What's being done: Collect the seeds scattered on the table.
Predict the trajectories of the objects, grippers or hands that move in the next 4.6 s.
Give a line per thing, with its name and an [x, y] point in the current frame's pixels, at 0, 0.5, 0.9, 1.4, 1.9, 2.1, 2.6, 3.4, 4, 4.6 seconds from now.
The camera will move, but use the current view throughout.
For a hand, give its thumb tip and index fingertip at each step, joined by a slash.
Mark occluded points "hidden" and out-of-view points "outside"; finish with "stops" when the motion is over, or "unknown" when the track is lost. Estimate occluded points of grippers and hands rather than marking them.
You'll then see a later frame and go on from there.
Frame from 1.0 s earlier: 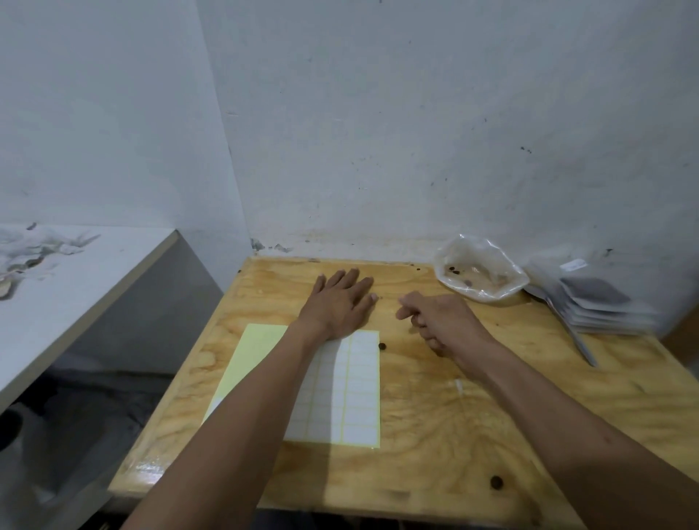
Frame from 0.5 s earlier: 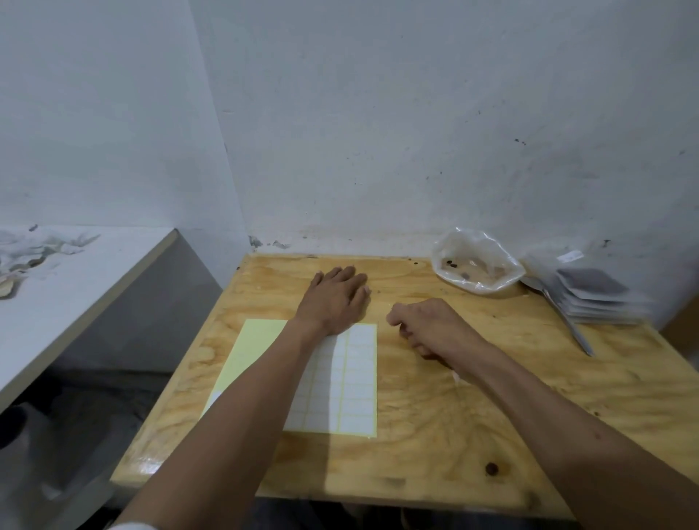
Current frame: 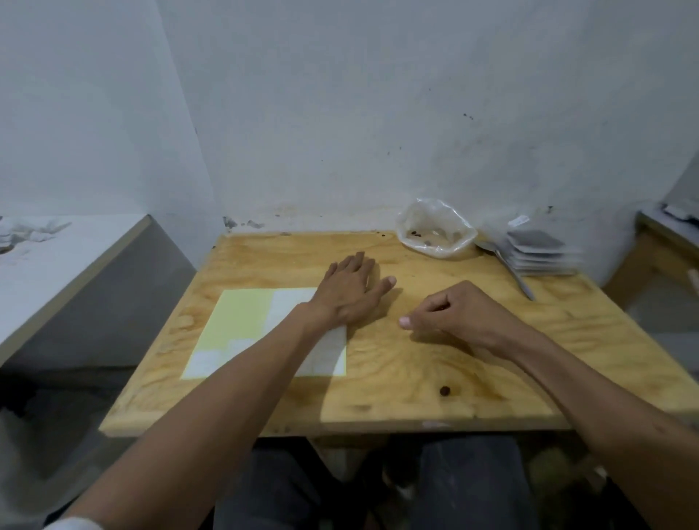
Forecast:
clear plastic bag: [436, 229] [436, 229] [436, 229] [438, 230] [362, 203] [350, 208] [392, 214] outside outside outside
left hand: [390, 278]/[370, 258] [394, 292]/[373, 276] [398, 289]/[374, 275] [404, 223]/[395, 213] [325, 206]/[324, 199] [312, 210]/[313, 207] [354, 214]/[357, 206] outside/[698, 284] outside outside
right hand: [398, 321]/[404, 329] [440, 394]/[440, 385] [451, 273]/[459, 284] [452, 245]/[454, 268] [424, 240]/[430, 245] [423, 242]/[425, 250] [448, 248]/[460, 249] outside outside outside

